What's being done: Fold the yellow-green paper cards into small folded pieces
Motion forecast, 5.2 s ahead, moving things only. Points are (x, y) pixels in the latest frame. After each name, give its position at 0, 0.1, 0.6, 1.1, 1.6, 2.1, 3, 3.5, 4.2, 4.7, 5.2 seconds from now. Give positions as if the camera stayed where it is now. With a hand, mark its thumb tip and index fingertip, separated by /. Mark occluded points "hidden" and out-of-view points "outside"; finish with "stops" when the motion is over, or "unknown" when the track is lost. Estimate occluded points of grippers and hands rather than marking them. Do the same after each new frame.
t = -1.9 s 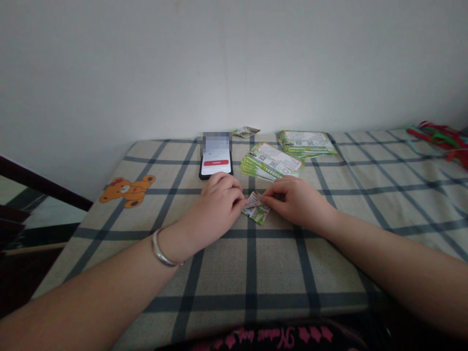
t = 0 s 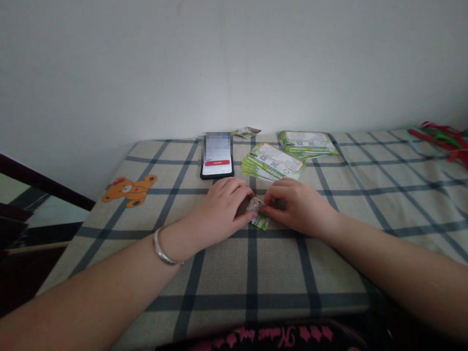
left hand: (256, 211)/(252, 198) (255, 213)/(252, 198) (255, 211)/(252, 198) (251, 207)/(250, 198) (251, 206)/(250, 197) (251, 205)/(250, 198) (250, 213)/(256, 217) (241, 215)/(255, 219) (242, 215)/(251, 218) (238, 217)/(247, 221) (235, 218)/(246, 224)
right hand: (262, 209)/(267, 210) (264, 208)/(265, 209) (262, 203)/(264, 210) (263, 203)/(263, 205) (263, 202)/(264, 204) (259, 205)/(258, 206) (261, 203)/(260, 203) (266, 213)/(260, 214) (269, 212)/(263, 214) (274, 209)/(267, 213) (277, 205)/(273, 212)

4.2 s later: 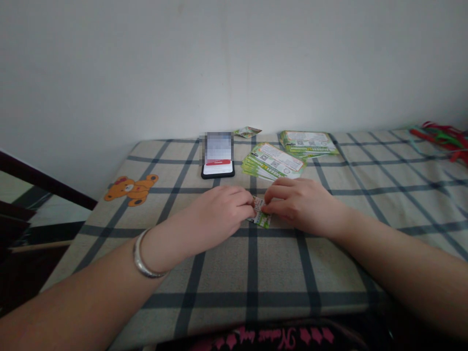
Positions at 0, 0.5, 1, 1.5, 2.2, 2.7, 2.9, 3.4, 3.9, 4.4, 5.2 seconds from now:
folded yellow-green paper card: (260, 212) (259, 212) (260, 212) (259, 212) (260, 210) (258, 210) (257, 211) (257, 214) (260, 199) (260, 206) (260, 207)
left hand: (244, 214)/(252, 216) (239, 216)/(248, 219) (237, 216)/(247, 222) (235, 214)/(246, 223) (245, 211)/(254, 201) (248, 209)/(256, 193) (250, 214)/(253, 196) (251, 203)/(249, 204) (250, 201)/(249, 204) (250, 212)/(253, 214) (246, 206)/(254, 211)
right hand: (270, 211)/(264, 212) (275, 207)/(268, 212) (278, 204)/(274, 211) (284, 203)/(275, 211) (272, 205)/(267, 202) (267, 203)/(266, 200) (268, 202)/(267, 199) (268, 203)/(268, 202) (275, 199)/(270, 200) (270, 212)/(263, 201) (267, 219)/(273, 212)

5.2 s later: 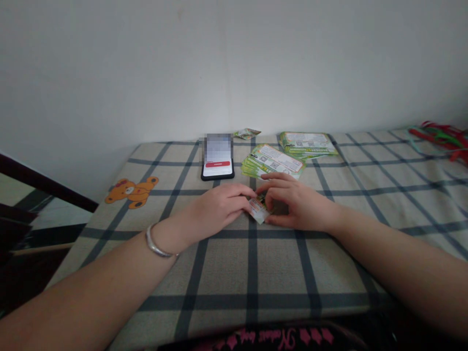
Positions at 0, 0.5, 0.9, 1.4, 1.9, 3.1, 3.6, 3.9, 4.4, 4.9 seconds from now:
folded yellow-green paper card: (259, 209) (260, 208) (259, 207) (257, 208) (256, 207) (255, 200) stops
left hand: (245, 208)/(253, 212) (252, 223)/(255, 214) (245, 217)/(247, 215) (245, 210)/(246, 207) (247, 209)/(243, 209) (243, 205)/(241, 210) (242, 207)/(242, 210) (247, 207)/(242, 212) (248, 203)/(241, 208) (247, 203)/(243, 205)
right hand: (266, 221)/(272, 214) (262, 220)/(263, 206) (268, 212)/(263, 205) (273, 213)/(264, 207) (270, 209)/(267, 207) (273, 205)/(266, 207) (274, 204)/(274, 208) (271, 203)/(277, 208) (265, 198)/(277, 206) (264, 198)/(276, 204)

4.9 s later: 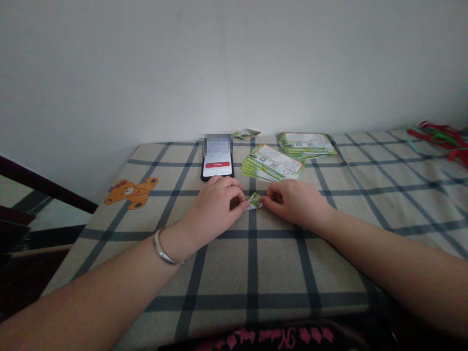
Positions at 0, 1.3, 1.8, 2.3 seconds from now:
left hand: (247, 203)/(242, 205) (247, 208)/(251, 207) (245, 209)/(249, 211) (247, 214)/(246, 215)
right hand: (264, 198)/(275, 204) (270, 207)/(259, 211) (269, 208)/(260, 213) (267, 209)/(264, 213)

